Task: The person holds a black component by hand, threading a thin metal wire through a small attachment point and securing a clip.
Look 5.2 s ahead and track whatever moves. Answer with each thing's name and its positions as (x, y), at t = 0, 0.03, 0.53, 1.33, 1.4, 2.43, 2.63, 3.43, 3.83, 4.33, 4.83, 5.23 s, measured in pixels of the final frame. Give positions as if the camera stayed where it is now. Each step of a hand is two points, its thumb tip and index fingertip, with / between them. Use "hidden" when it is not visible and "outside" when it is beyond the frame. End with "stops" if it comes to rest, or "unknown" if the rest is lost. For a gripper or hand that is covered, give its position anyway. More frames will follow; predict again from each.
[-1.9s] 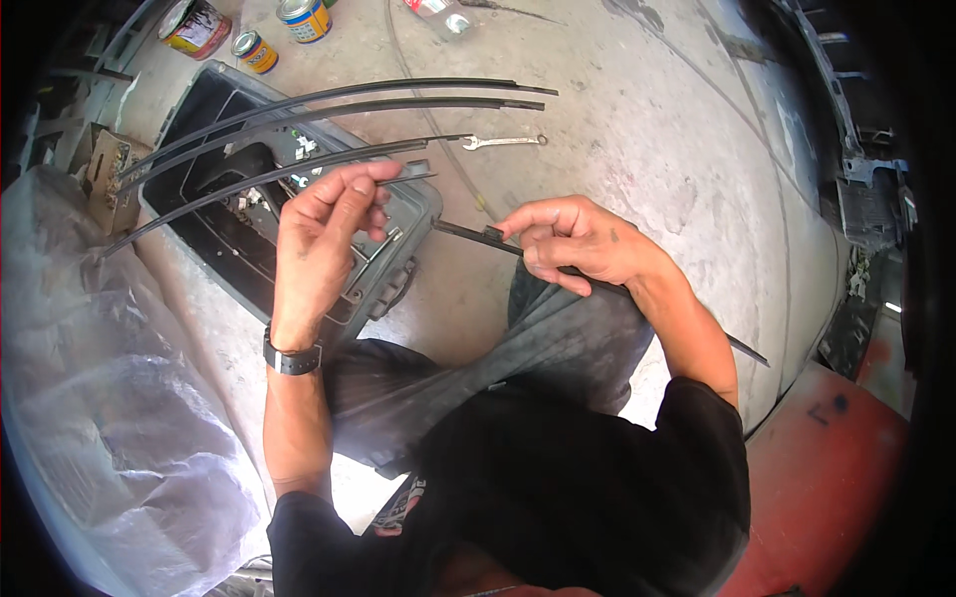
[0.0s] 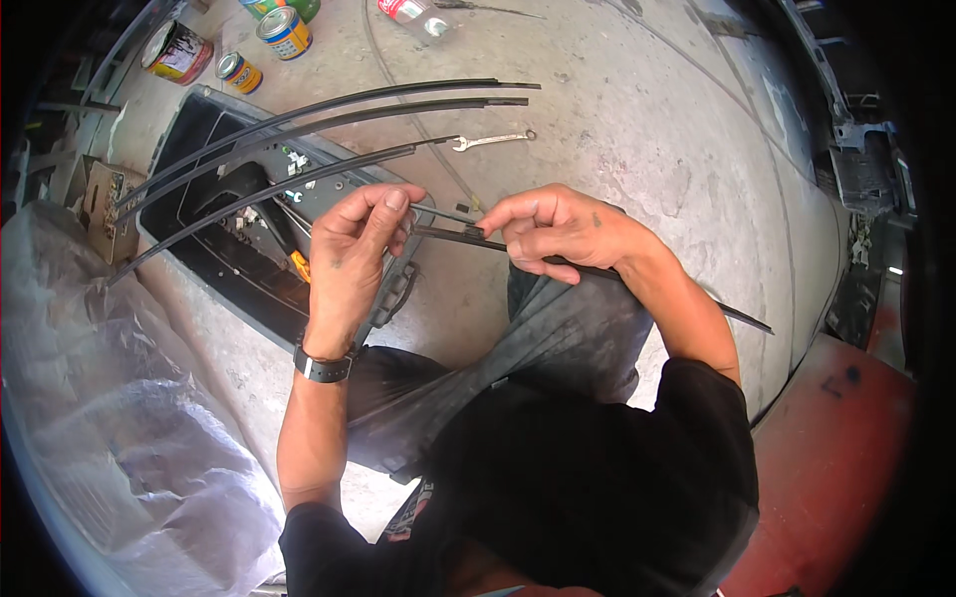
long black window trim strip: (590, 270) (590, 270) (593, 272) (592, 272) (592, 272) (593, 273) (594, 272) (567, 260) (568, 251) (565, 265) (572, 271) (547, 256)
short thin metal strip with clip: (445, 213) (445, 213) (447, 216) (451, 202) (450, 201) (449, 224) (419, 197) hidden hidden hidden hidden hidden
left hand: (404, 194)/(421, 196) (404, 195)/(421, 196) (408, 197)/(424, 195) (410, 202)/(417, 187) (408, 201)/(413, 186) (409, 206)/(417, 194) (377, 189)/(385, 177) (342, 241)/(331, 246) (421, 229)/(413, 180) (459, 235)/(459, 196) (430, 244)/(430, 217) (452, 232)/(430, 183)
right hand: (519, 248)/(483, 240) (519, 248)/(482, 241) (520, 248)/(482, 239) (520, 249)/(481, 240) (521, 249)/(482, 240) (521, 251)/(483, 242) (522, 251)/(483, 242) (535, 244)/(496, 232) (559, 235)/(516, 227) (566, 235)/(522, 230) (540, 256)/(489, 235) (537, 248)/(489, 219)

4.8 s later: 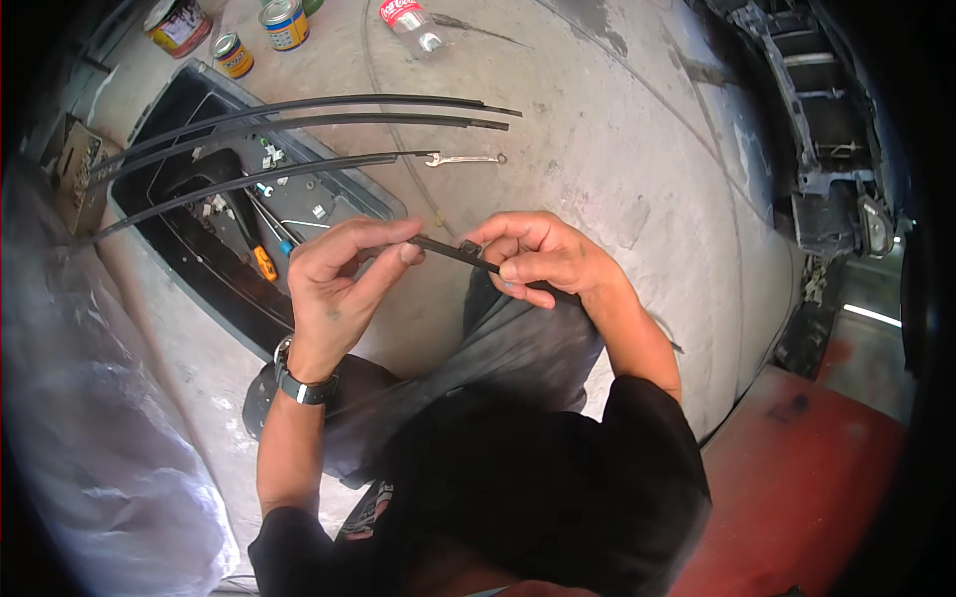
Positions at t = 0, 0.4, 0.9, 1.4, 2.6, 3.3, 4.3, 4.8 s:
long black window trim strip: (538, 287) (517, 271) (488, 282) (478, 322) (493, 323) (487, 314) stops
left hand: (408, 250)/(412, 223) (432, 240)/(416, 192) (407, 222)/(409, 194) (416, 229)/(412, 210) (458, 255)/(461, 234) (461, 251)/(455, 246) (471, 257)/(461, 256) (462, 254)/(450, 241)
right hand: (508, 271)/(463, 248) (506, 263)/(464, 233) (471, 271)/(452, 220) (478, 265)/(449, 234) (414, 197)/(422, 200) (420, 193)/(418, 192) (428, 191)/(416, 193) (428, 189)/(419, 188)

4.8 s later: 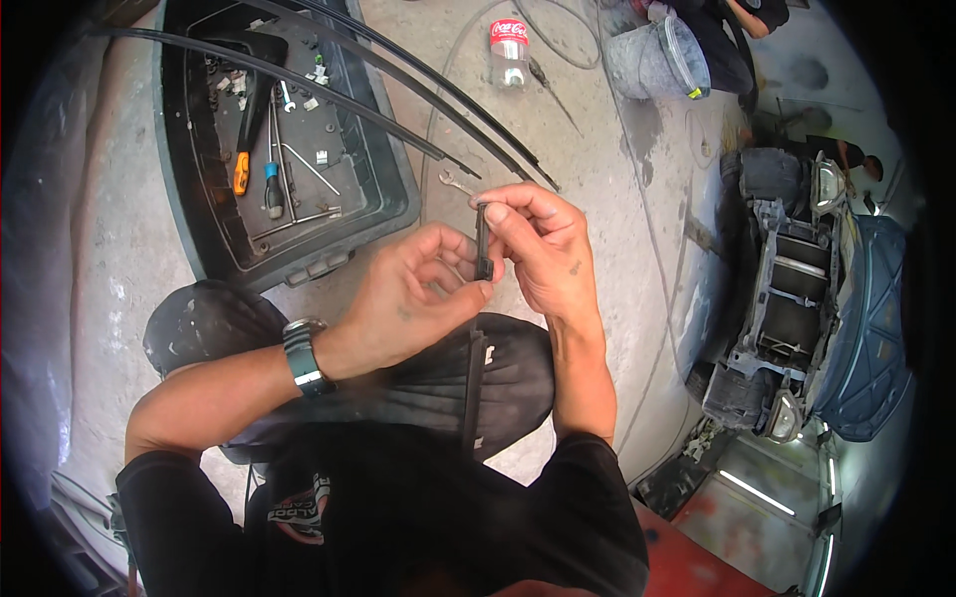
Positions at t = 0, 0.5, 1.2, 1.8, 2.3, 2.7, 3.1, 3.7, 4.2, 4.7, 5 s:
left hand: (486, 287)/(475, 268) (481, 250)/(472, 226) (472, 242)/(470, 232) (468, 237)/(469, 225) (464, 222)/(471, 228) (463, 221)/(469, 228) (465, 219)/(469, 234) (467, 221)/(466, 231) (469, 226)/(468, 233) (463, 227)/(462, 242) (463, 228)/(462, 243)
right hand: (491, 210)/(478, 203) (502, 210)/(483, 208) (488, 207)/(475, 202) (490, 194)/(476, 191) (489, 194)/(473, 193) (493, 187)/(477, 189) (494, 187)/(477, 189) (497, 183)/(483, 191) (486, 186)/(486, 199) stops

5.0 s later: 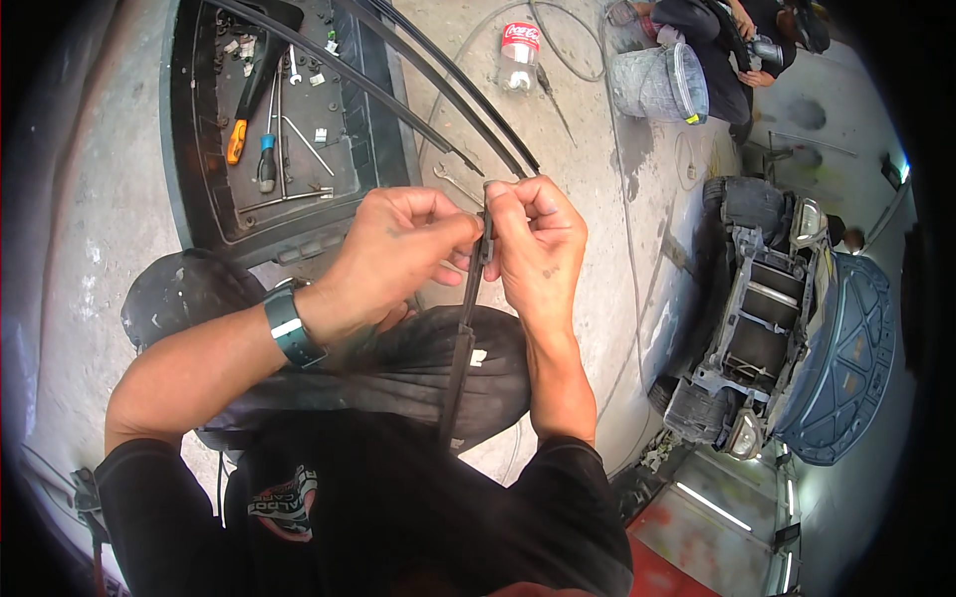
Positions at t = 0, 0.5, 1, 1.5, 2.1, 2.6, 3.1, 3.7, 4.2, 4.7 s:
long black window trim strip: (465, 330) (467, 338) (467, 338) (477, 346) (477, 339) (473, 340) (471, 332) stops
left hand: (476, 222)/(472, 237) (478, 223)/(478, 238) (481, 233)/(479, 244) (489, 320)/(470, 323) (484, 316)/(466, 318) (479, 314)/(463, 315) (473, 301)/(458, 307) (465, 290)/(450, 299) (474, 296)/(459, 297) (477, 295)/(476, 295)
right hand: (499, 183)/(495, 205) (507, 191)/(498, 207) (506, 200)/(502, 215) (521, 206)/(517, 218) (513, 200)/(506, 202) (506, 216)/(498, 217) (499, 216)/(499, 187) (489, 217)/(486, 189) (494, 216)/(490, 189) (500, 211)/(494, 196)

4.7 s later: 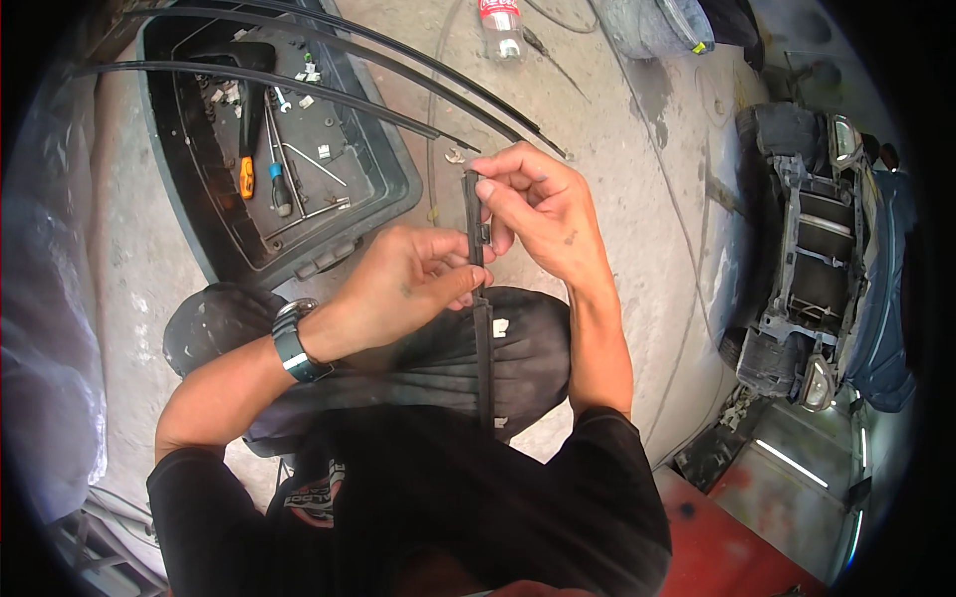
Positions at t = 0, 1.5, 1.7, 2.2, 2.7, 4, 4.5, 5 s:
long black window trim strip: (482, 313) (477, 315) (483, 316) (490, 318) (486, 320) (493, 339) (471, 329) (475, 301)
left hand: (481, 276)/(483, 277) (470, 227)/(463, 233) (470, 220)/(477, 227) (493, 243)/(506, 246) (489, 252)/(491, 255) (498, 268)/(489, 233) (466, 263)/(469, 239) (444, 193)/(448, 171)
right hand: (483, 186)/(475, 172) (474, 196)/(472, 198) (485, 192)/(482, 193) (508, 206)/(488, 215) (503, 217)/(482, 225) (498, 248)/(463, 252) (471, 254)/(454, 256) (461, 191)/(465, 207)

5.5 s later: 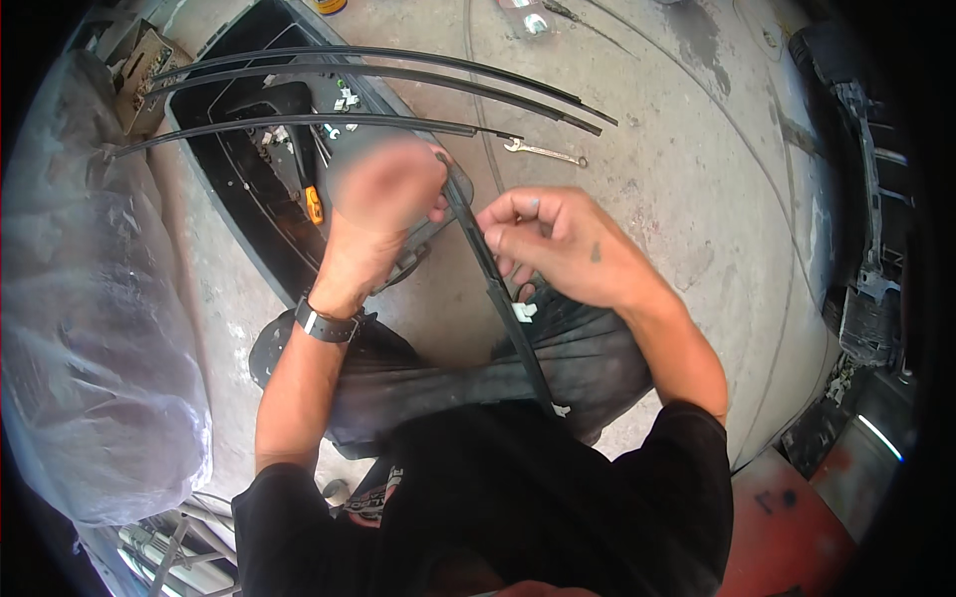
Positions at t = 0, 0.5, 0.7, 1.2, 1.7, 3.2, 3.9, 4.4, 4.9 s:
long black window trim strip: (500, 298) (451, 281) (448, 275) (462, 276) (463, 280) (466, 278) (463, 280) (460, 284) (454, 280)
left hand: (439, 166)/(445, 163) (355, 127)/(369, 116) (356, 128)/(368, 116) (379, 149)/(391, 140) (393, 159)/(402, 152) (397, 158)/(408, 155) (379, 136)/(384, 131) (363, 131)/(368, 121) (331, 107)/(340, 100)
right hand: (491, 232)/(484, 234) (400, 191)/(393, 207) (403, 191)/(393, 212) (416, 191)/(406, 207) (428, 205)/(427, 229) (429, 201)/(415, 221) (427, 205)/(412, 215) (418, 210)/(407, 211) (414, 214)/(403, 215)

